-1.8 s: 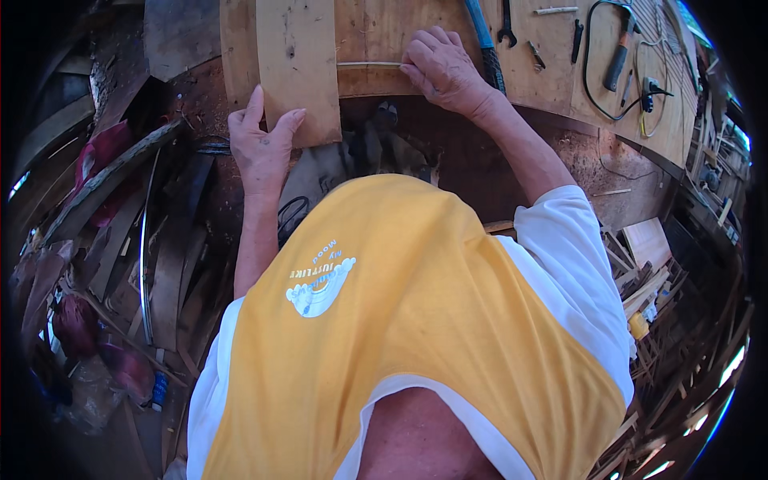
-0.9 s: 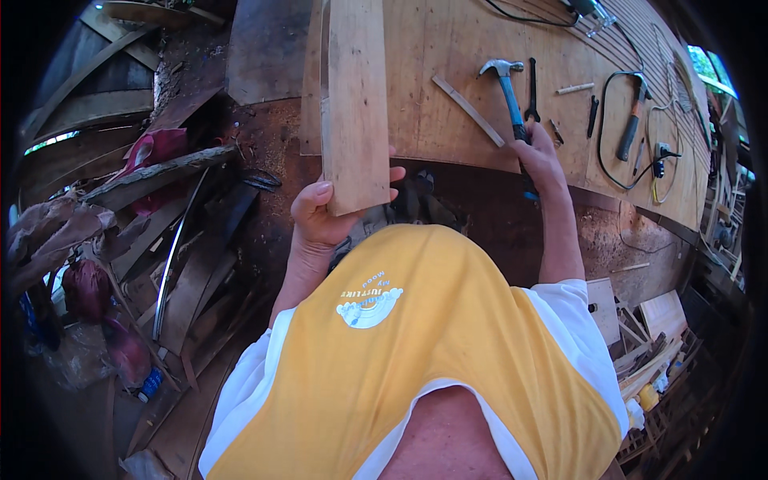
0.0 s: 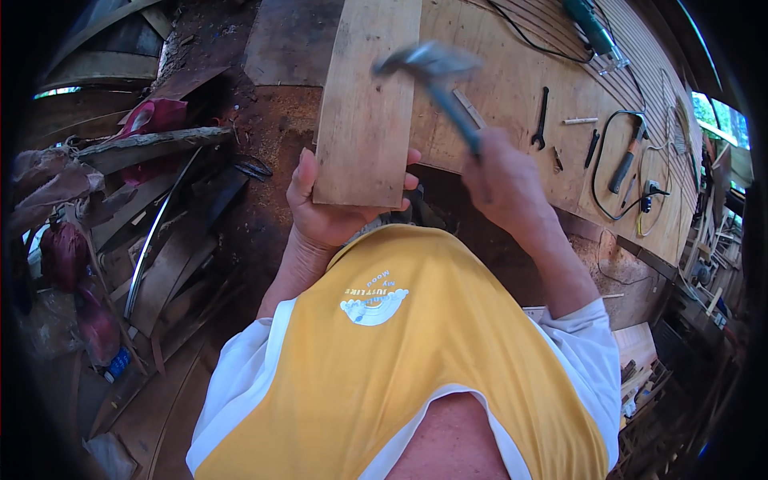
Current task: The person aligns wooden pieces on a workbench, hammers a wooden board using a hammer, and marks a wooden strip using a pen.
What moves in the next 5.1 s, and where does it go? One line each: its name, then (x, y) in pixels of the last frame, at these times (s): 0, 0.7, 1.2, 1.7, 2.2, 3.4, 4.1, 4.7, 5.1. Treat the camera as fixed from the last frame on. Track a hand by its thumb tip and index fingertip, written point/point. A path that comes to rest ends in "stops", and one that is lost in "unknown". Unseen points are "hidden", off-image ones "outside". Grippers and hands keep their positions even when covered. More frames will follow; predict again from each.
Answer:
long pale wooden board: (370, 94) (362, 82) (358, 85) (353, 88) (355, 77) (358, 70) (382, 67) stops
short thin wooden strip: (474, 115) (474, 115) (474, 115) (474, 115) (474, 115) (474, 115) (474, 115) (471, 96) (472, 26)
blue-handled claw hammer: (454, 110) (481, 45) (450, 46) (450, 60) (464, 53) (435, 37) (536, 106) (545, 75) (545, 75)
left hand: (295, 149)/(390, 132) (284, 148)/(385, 134) (279, 150)/(380, 133) (274, 150)/(377, 130) (274, 151)/(373, 131) (280, 154)/(364, 140) (383, 189)/(340, 137) (348, 148)/(351, 156) (343, 161)/(341, 180)
right hand: (468, 158)/(483, 150) (484, 100)/(495, 96) (461, 101)/(478, 103) (466, 118)/(481, 114) (473, 90)/(487, 100) (451, 67)/(466, 68) (519, 137)/(532, 132) (487, 125)/(490, 115) (489, 49)/(492, 40)

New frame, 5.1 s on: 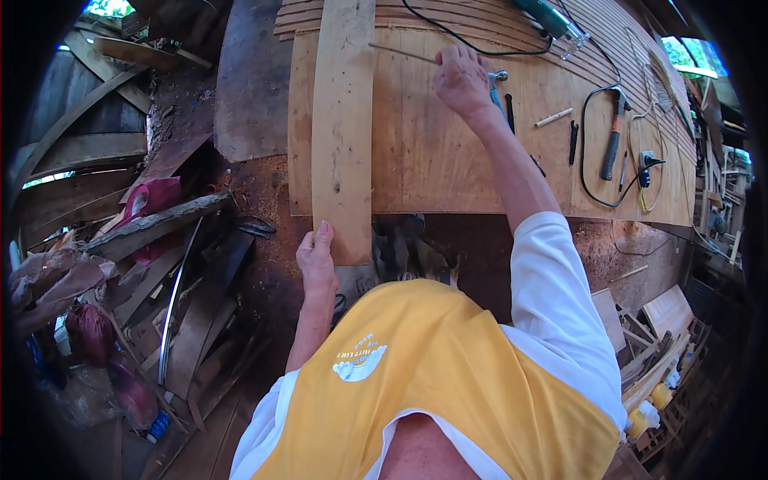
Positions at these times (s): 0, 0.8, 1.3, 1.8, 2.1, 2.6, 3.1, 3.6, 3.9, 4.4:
long pale wooden board: (343, 125) (340, 120) (347, 122) (347, 123) (348, 122) (348, 121) (346, 126) (346, 157) (345, 165) (344, 170)
short thin wooden strip: (412, 55) (410, 36) (412, 32) (413, 32) (416, 32) (415, 33) (415, 39) (431, 168) (418, 185) (413, 189)
left hand: (325, 222)/(327, 239) (323, 213)/(326, 226) (338, 216)/(333, 233) (336, 219)/(330, 233) (336, 217)/(330, 231) (333, 216)/(331, 231) (332, 217)/(328, 230) (335, 207)/(332, 229) stops
right hand: (440, 70)/(440, 60) (435, 47)/(433, 41) (435, 49)/(435, 44) (434, 49)/(436, 44) (435, 48)/(435, 43) (432, 48)/(433, 43) (434, 45)/(439, 42) (458, 175)/(459, 171) (442, 185)/(443, 180) (435, 184)/(436, 179)

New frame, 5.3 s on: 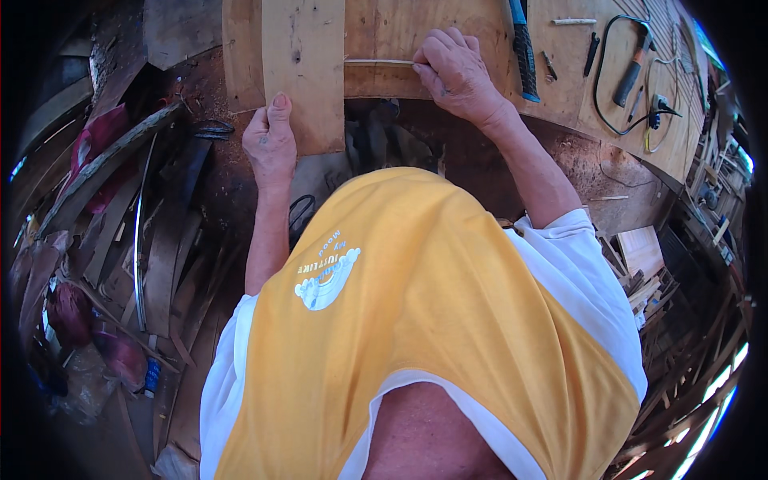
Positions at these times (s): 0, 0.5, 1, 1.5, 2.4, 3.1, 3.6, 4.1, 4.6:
long pale wooden board: (302, 56) (303, 58) (302, 58) outside outside (303, 2) outside outside outside
short thin wooden strip: (390, 62) (390, 62) (388, 61) outside outside outside outside stops
blue-handled claw hammer: (520, 24) (520, 24) (520, 24) (520, 24) (520, 24) (520, 24) outside outside outside
left hand: (281, 95)/(288, 122) (283, 95)/(287, 122) (281, 96)/(285, 123) (285, 102)/(287, 122) (286, 107)/(285, 135) (283, 111)/(282, 138) (287, 111)/(284, 139) stops
right hand: (421, 65)/(424, 61) (420, 65)/(423, 61) (420, 64)/(423, 60) outside outside outside outside (522, 31)/(522, 30) outside

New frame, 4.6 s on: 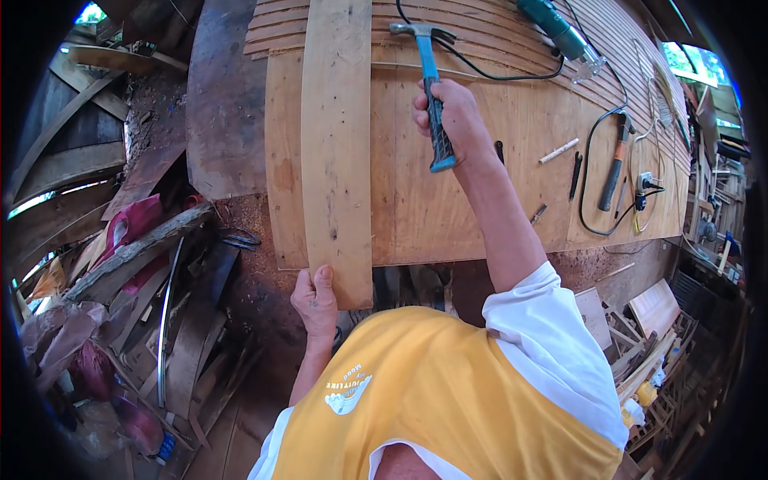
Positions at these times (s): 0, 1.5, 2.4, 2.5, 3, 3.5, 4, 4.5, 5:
long pale wooden board: (336, 154) (333, 155) (335, 156) (335, 155) (333, 156) (333, 155) (334, 156) (335, 172) (335, 215)
short thin wooden strip: (414, 67) (414, 67) (418, 63) (419, 63) (408, 58) (408, 62) (407, 61) (410, 137) (411, 222)
blue-handled claw hammer: (431, 84) (483, 194) stops
left hand: (325, 265)/(320, 287) (325, 266)/(320, 287) (324, 266)/(323, 277) (324, 266)/(323, 277) (324, 267)/(323, 274) (323, 268)/(323, 272) (323, 267)/(322, 274) (323, 265)/(318, 270) (324, 259)/(322, 262)
right hand: (430, 89)/(420, 91) (490, 221)/(489, 223) (444, 67)/(445, 59) (444, 68)/(445, 59) (440, 63)/(439, 58) (438, 67)/(438, 60) (441, 66)/(438, 60) (449, 74)/(451, 69) (439, 218)/(444, 213)

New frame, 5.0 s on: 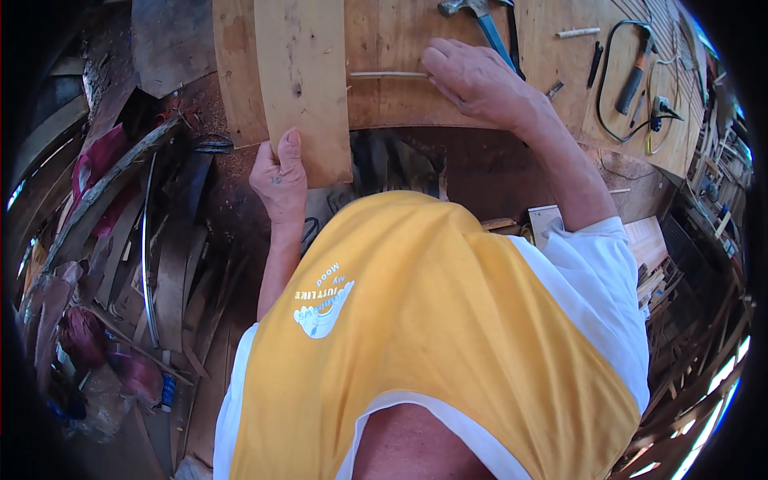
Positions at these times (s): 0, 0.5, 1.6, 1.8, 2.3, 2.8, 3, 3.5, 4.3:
long pale wooden board: (301, 70) (302, 73) (300, 76) (300, 73) (306, 22) (313, 22) stops
short thin wooden strip: (401, 74) (397, 73) (397, 75) (397, 77) (414, 59) (427, 71) stops
blue-handled claw hammer: (494, 42) (494, 42) (494, 42) (494, 42) (494, 42) (499, 64) (482, 20) hidden outside
left hand: (291, 130)/(291, 138) (292, 129)/(291, 138) (290, 127)/(291, 151) (290, 125)/(290, 149) (292, 125)/(287, 143) (277, 131)/(260, 139) (294, 57)/(248, 31) (329, 23)/outside (331, 18)/outside
right hand: (436, 76)/(442, 69) (429, 71)/(434, 67) (426, 72)/(430, 68) (426, 71)/(431, 68) (443, 74)/(455, 62) (489, 73)/(499, 66) (469, 37)/(472, 28) outside outside

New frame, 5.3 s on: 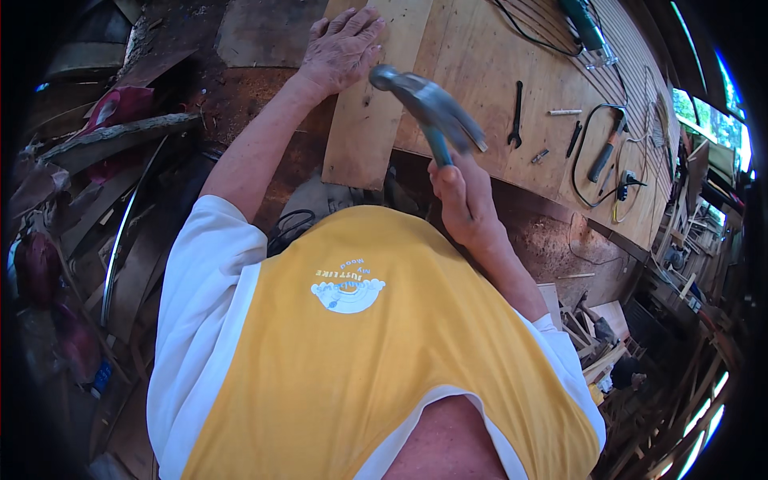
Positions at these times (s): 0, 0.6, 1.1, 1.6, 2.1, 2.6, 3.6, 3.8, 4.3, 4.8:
blue-handled claw hammer: (438, 142) (404, 144) (448, 116) (370, 96) (387, 97) (402, 90) (416, 132) (435, 145) (431, 115) (437, 44)
right hand: (434, 167)/(440, 178) (416, 160)/(423, 173) (452, 139)/(440, 167) (403, 107)/(426, 104) (411, 95)/(434, 82) (429, 109)/(454, 104) (431, 149)/(447, 158) (429, 152)/(448, 159) (439, 134)/(453, 144) (446, 57)/(456, 73)

